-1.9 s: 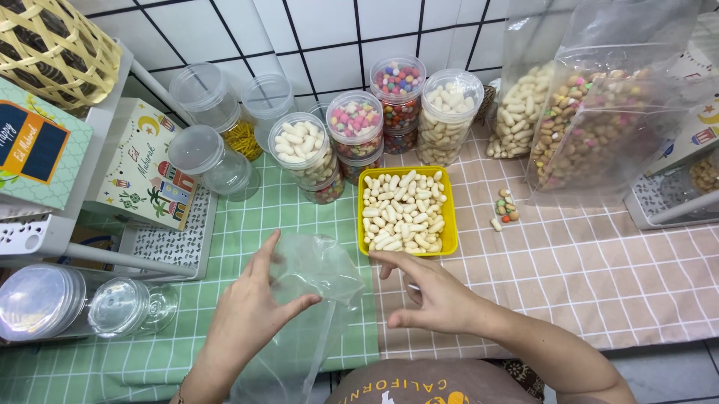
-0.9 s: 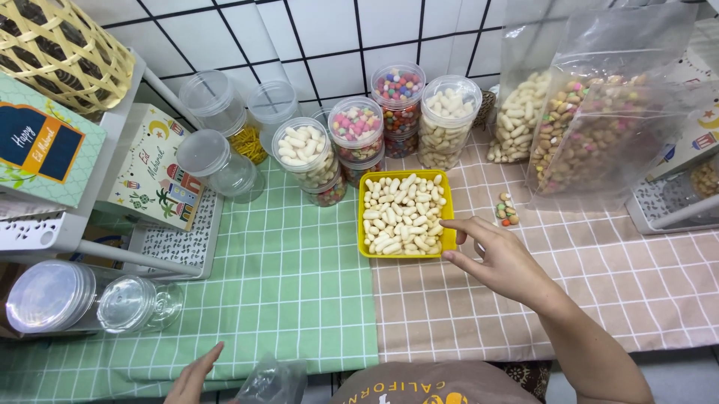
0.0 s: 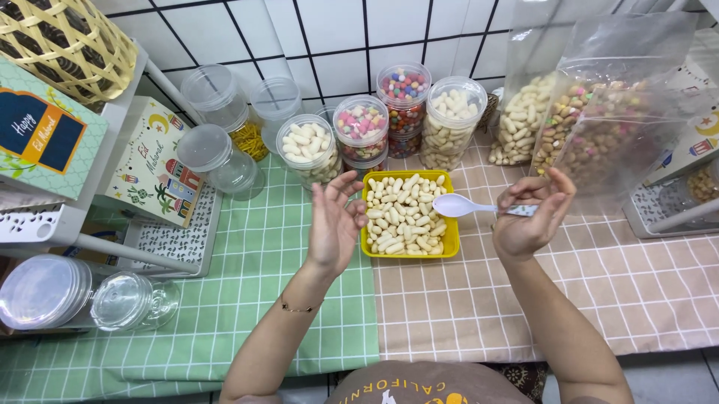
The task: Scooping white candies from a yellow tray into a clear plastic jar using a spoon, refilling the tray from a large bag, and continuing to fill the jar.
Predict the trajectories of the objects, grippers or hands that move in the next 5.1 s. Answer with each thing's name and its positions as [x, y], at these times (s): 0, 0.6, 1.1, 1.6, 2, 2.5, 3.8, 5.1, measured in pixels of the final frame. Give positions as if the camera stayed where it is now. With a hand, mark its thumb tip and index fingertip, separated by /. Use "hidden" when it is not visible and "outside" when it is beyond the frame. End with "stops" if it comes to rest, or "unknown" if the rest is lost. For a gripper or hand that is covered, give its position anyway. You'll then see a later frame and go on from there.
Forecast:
white plastic spoon: [481, 208] [457, 199] [481, 164] stops
clear plastic jar: [220, 163] [220, 163] [220, 163] [220, 163] [220, 163] [219, 159] [369, 256] [422, 230]
translucent round jar lid: [204, 147] [204, 147] [204, 147] [204, 147] [204, 147] [206, 147] [350, 244] [402, 237]
yellow tray of white candies: [409, 214] [409, 214] [409, 214] [409, 214] [409, 214] [409, 214] [435, 195] [410, 165]
left hand: [318, 186]/[351, 174] [394, 213]/[397, 178] [438, 229]/[422, 183] [393, 211]/[402, 191] [283, 160]/[254, 138] [234, 154]/[182, 137] [354, 293]/[346, 227] [397, 282]/[404, 191]
right hand: [564, 199]/[550, 172] [465, 186]/[462, 167] [415, 252]/[392, 211] [463, 211]/[418, 204] [454, 229]/[447, 190] [462, 223]/[456, 178] [446, 249]/[451, 234] [419, 274]/[415, 198]

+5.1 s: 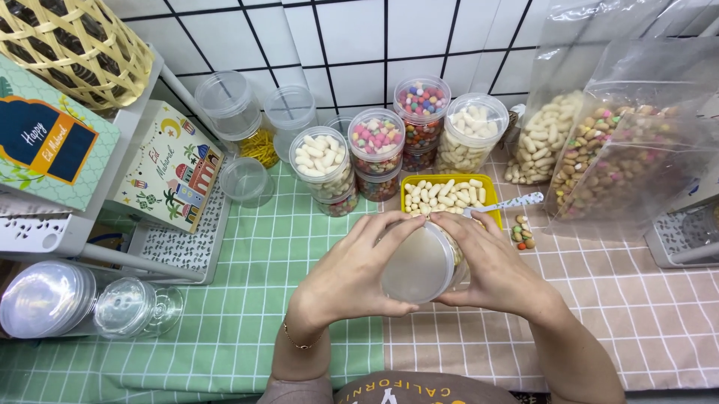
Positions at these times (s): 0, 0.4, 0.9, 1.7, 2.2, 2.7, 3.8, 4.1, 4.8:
white plastic spoon: [499, 205] [499, 205] [499, 205] [499, 205] [499, 205] [483, 221] [480, 221] [464, 199] [453, 214]
clear plastic jar: [440, 258] [430, 230] [435, 240] [453, 232] [411, 218] [394, 233] [398, 230] [407, 214] [392, 222]
translucent round jar lid: [418, 264] [380, 223] [298, 153] [313, 153] stops
left hand: [411, 312]/[423, 218] [391, 246]/[374, 178] [323, 170]/[252, 135] [330, 184]/[276, 125] [424, 271]/[395, 179] [406, 277]/[382, 200] [405, 267]/[387, 192] [417, 246]/[395, 178] [400, 260]/[379, 192]
right hand: [432, 301]/[432, 222] [429, 256]/[430, 215] [450, 281]/[442, 210] [460, 273]/[476, 195] [451, 254]/[451, 202] [493, 227]/[492, 213] [499, 231]/[499, 220] [482, 216]/[482, 205] [476, 221]/[463, 215]

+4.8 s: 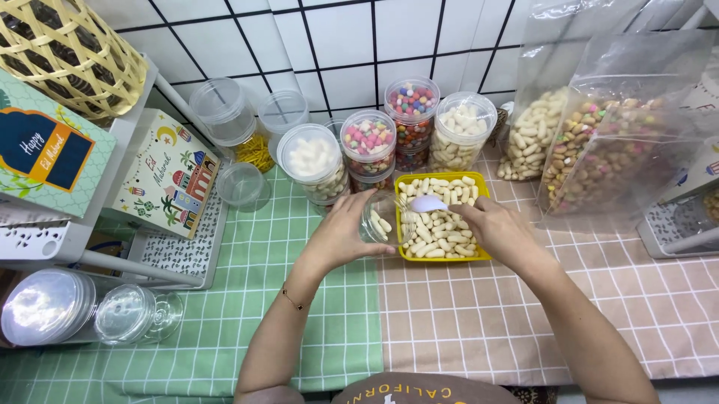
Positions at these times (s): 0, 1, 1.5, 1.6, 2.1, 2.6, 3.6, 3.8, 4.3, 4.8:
white plastic spoon: [443, 206] [475, 208] [485, 202] [486, 205] [470, 212] [439, 193] [466, 200] [460, 209] [456, 222] [460, 208]
clear plastic jar: [386, 219] [370, 233] stops
left hand: [395, 256]/[374, 190] [384, 261]/[342, 208] [379, 264]/[350, 213] stops
right hand: [470, 217]/[458, 211] [495, 215]/[492, 209] [512, 217]/[508, 212] [512, 218]/[509, 211] [492, 222]/[492, 216] [470, 216]/[454, 205] [498, 204]/[479, 202] [490, 215]/[474, 212] [476, 223]/[467, 217] [487, 214]/[480, 204]

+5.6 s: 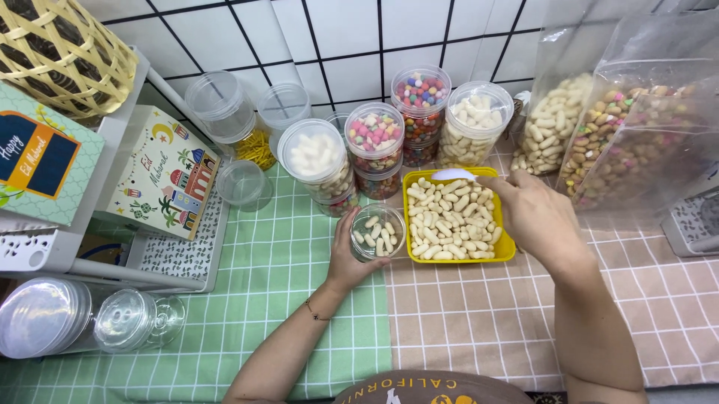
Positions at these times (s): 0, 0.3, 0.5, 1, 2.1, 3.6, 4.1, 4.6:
white plastic spoon: [466, 176] [482, 181] [466, 194] [465, 194] [474, 204] [441, 230] [490, 186] [466, 214]
right hand: [505, 196]/[482, 188] [514, 197]/[494, 191] [495, 206]/[477, 202] [496, 207]/[477, 202] [495, 216]/[486, 203] [479, 243]/[457, 238] [539, 211]/[504, 190] [485, 225]/[475, 220]

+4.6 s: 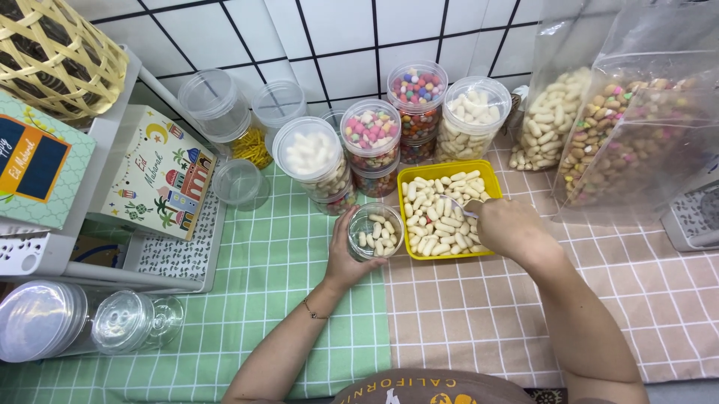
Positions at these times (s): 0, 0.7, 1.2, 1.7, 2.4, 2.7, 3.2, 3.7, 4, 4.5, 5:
white plastic spoon: [464, 211] [483, 206] [459, 209] [474, 207] [492, 201] [474, 209] [464, 217] [474, 203] [409, 205] [433, 222] [468, 178]
left hand: [389, 265]/[354, 210] [387, 260]/[354, 208] [387, 260]/[354, 208] [387, 261]/[355, 208] [387, 261]/[354, 209] [387, 261]/[355, 209] [389, 264]/[353, 209] [389, 264]/[353, 209] [389, 265]/[353, 208] [368, 279]/[352, 209] [383, 273]/[355, 208]
right hand: [484, 221]/[473, 216] [518, 211]/[495, 202] [499, 221]/[470, 211] [510, 213]/[490, 204] [523, 208]/[505, 198] [511, 214]/[490, 209] [485, 222]/[472, 218] [504, 212]/[493, 202] [460, 214]/[437, 206] [466, 223]/[448, 225] [500, 193]/[482, 185]

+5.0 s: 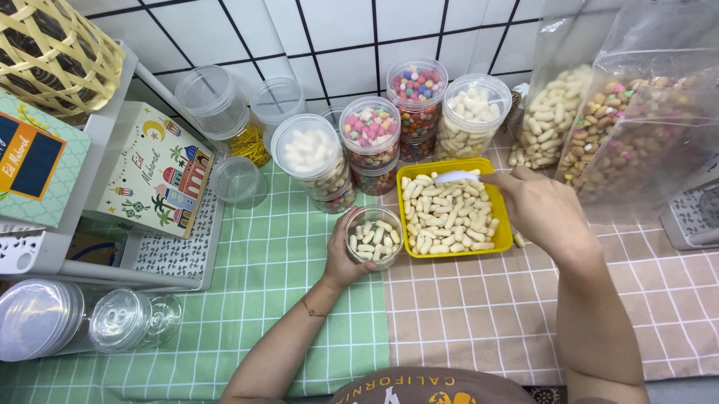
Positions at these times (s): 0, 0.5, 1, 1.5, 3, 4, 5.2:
white plastic spoon: [467, 176] [469, 195] [468, 204] [487, 207] [462, 216] [448, 209] [482, 230]
right hand: [500, 191]/[481, 184] [501, 199]/[482, 197] [489, 208]/[477, 199] [513, 205]/[500, 203] [483, 220]/[471, 212] [473, 216]/[462, 206] [534, 237]/[503, 228]

